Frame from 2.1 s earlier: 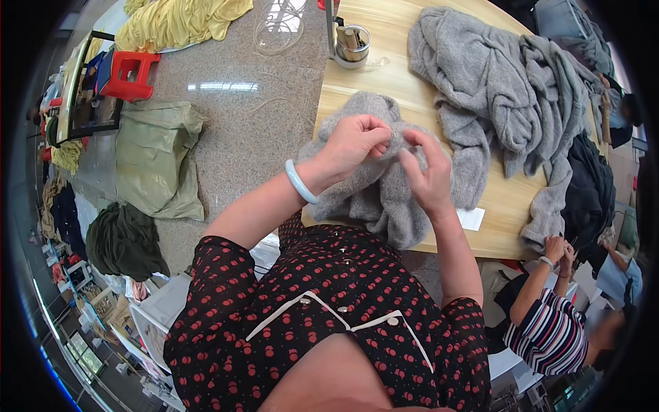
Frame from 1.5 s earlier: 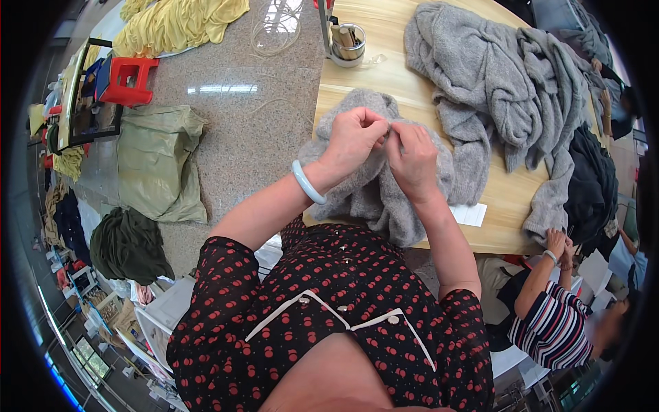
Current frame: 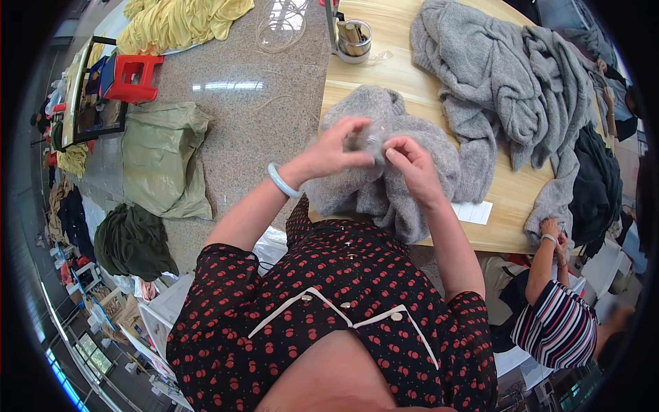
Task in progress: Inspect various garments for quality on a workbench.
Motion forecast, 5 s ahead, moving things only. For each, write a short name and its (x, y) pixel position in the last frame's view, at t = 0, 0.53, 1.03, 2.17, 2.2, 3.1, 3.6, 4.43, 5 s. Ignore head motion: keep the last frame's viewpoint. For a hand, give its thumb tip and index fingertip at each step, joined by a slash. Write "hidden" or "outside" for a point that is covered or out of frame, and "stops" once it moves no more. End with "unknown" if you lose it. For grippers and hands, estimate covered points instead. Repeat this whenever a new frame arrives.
grey knit cardigan: (379, 165) (376, 164) (376, 159) (349, 166) (346, 166) hidden hidden hidden hidden
grey knit cardigan: (476, 62) (476, 62) (476, 62) (476, 62) (476, 62) (476, 62) (489, 58) (537, 94) (468, 121)
left hand: (367, 147)/(367, 124) (347, 186)/(344, 158) (336, 149)/(357, 156) (328, 172)/(340, 175) (322, 176)/(332, 177) unknown
right hand: (392, 149)/(384, 147) (412, 159)/(406, 140) (371, 204)/(368, 194) (342, 197)/(338, 171) (340, 201)/(335, 171) (450, 115)/(463, 103) (512, 76)/(510, 83) unknown

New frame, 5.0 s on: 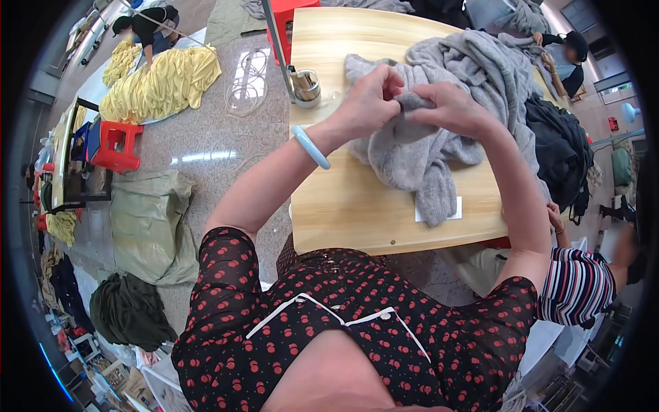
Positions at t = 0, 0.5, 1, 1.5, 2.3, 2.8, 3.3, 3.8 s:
grey knit cardigan: (407, 124) (424, 85) (444, 69) (407, 104) (366, 188) stops
left hand: (395, 103)/(400, 88) (436, 150)/(432, 141) (430, 27)/(433, 30) outside/(518, 12) (326, 159)/(325, 166) (368, 168)/(366, 173) (349, 175)/(347, 176) (352, 170)/(350, 171)
right hand: (416, 121)/(412, 106) (538, 7)/outside unknown

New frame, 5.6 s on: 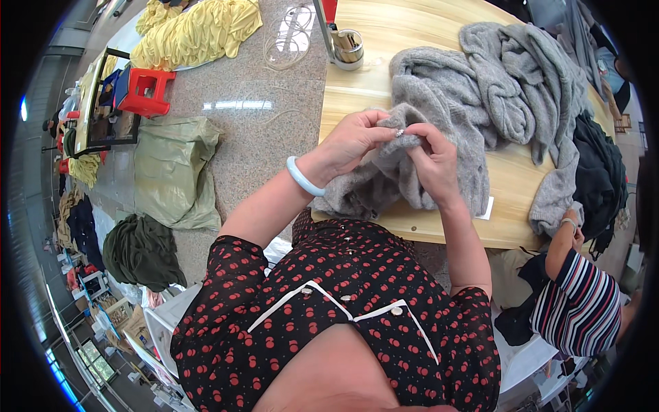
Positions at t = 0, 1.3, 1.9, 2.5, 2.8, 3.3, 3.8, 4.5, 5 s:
grey knit cardigan: (396, 167) (391, 166) (391, 163) (390, 163) (397, 158) (408, 152) (399, 158) (396, 160) (402, 161)
left hand: (396, 134)/(400, 127) (377, 134)/(383, 131) (382, 134)/(385, 126) (386, 128)/(390, 131) (379, 131)/(380, 129) (414, 148)/(420, 150) (368, 166)/(367, 170) (400, 133)/(401, 130) (404, 127)/(407, 125)
right hand: (410, 146)/(407, 134) (400, 138)/(394, 123) (405, 137)/(401, 125) (406, 140)/(401, 132) (412, 133)/(411, 131) (452, 118)/(447, 98) (460, 138)/(456, 124) (451, 154)/(447, 139) (429, 150)/(421, 134)

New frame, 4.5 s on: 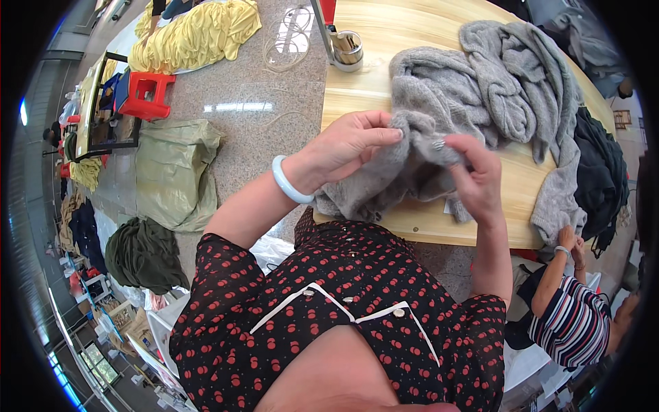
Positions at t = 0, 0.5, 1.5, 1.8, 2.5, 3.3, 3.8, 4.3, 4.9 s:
left hand: (400, 136)/(401, 132) (404, 130)/(408, 128) (375, 140)/(379, 131) (375, 138)/(383, 128) (388, 127)/(390, 117) (389, 124)/(396, 125) (359, 156)/(360, 155) (365, 168)/(368, 165) (394, 137)/(395, 134)
right hand: (452, 156)/(447, 140) (430, 152)/(421, 136) (397, 141)/(386, 118) (402, 139)/(387, 121) (408, 128)/(403, 113) (420, 132)/(414, 116) (435, 139)/(427, 125) (451, 163)/(443, 150) (407, 148)/(407, 133)

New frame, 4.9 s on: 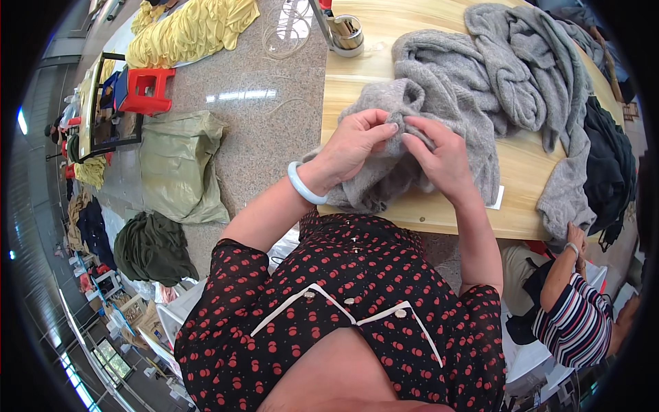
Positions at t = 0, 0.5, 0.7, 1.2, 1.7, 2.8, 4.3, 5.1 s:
left hand: (397, 126)/(398, 124) (389, 127)/(388, 124) (390, 134)/(389, 131) (374, 128)/(381, 127) (386, 119)/(392, 112) (381, 134)/(388, 125) (383, 115)/(385, 111) (385, 111)/(385, 106)
right hand: (410, 138)/(411, 122) (403, 127)/(403, 120) (408, 131)/(407, 124) (458, 135)/(454, 118) (464, 139)/(460, 121) (403, 135)/(401, 123) (400, 124)/(399, 107) (402, 119)/(400, 104)

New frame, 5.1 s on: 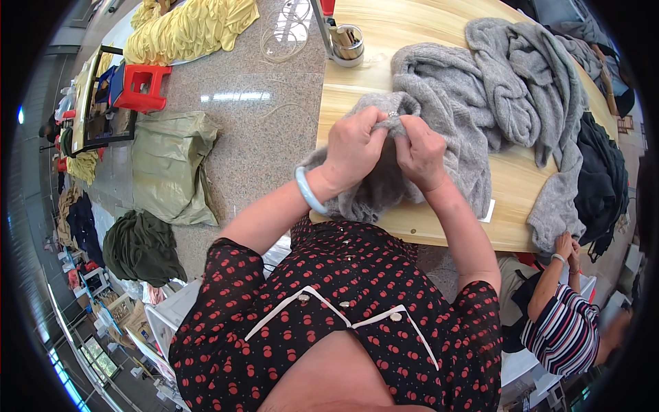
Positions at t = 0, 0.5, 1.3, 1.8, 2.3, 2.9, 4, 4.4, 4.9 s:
left hand: (384, 127)/(384, 121) (379, 120)/(380, 122) (381, 105)/(379, 109) (382, 131)/(384, 123) (390, 122)/(395, 118) (363, 143)/(363, 146) (363, 191)/(367, 181) (385, 144)/(385, 141) (381, 140)/(389, 137)
right hand: (400, 134)/(400, 121) (400, 129)/(398, 111) (393, 117)/(392, 109) (401, 126)/(398, 111) (408, 136)/(405, 121) (413, 125)/(410, 112) (456, 162)/(453, 151) (431, 169)/(420, 152) (403, 150)/(399, 131)

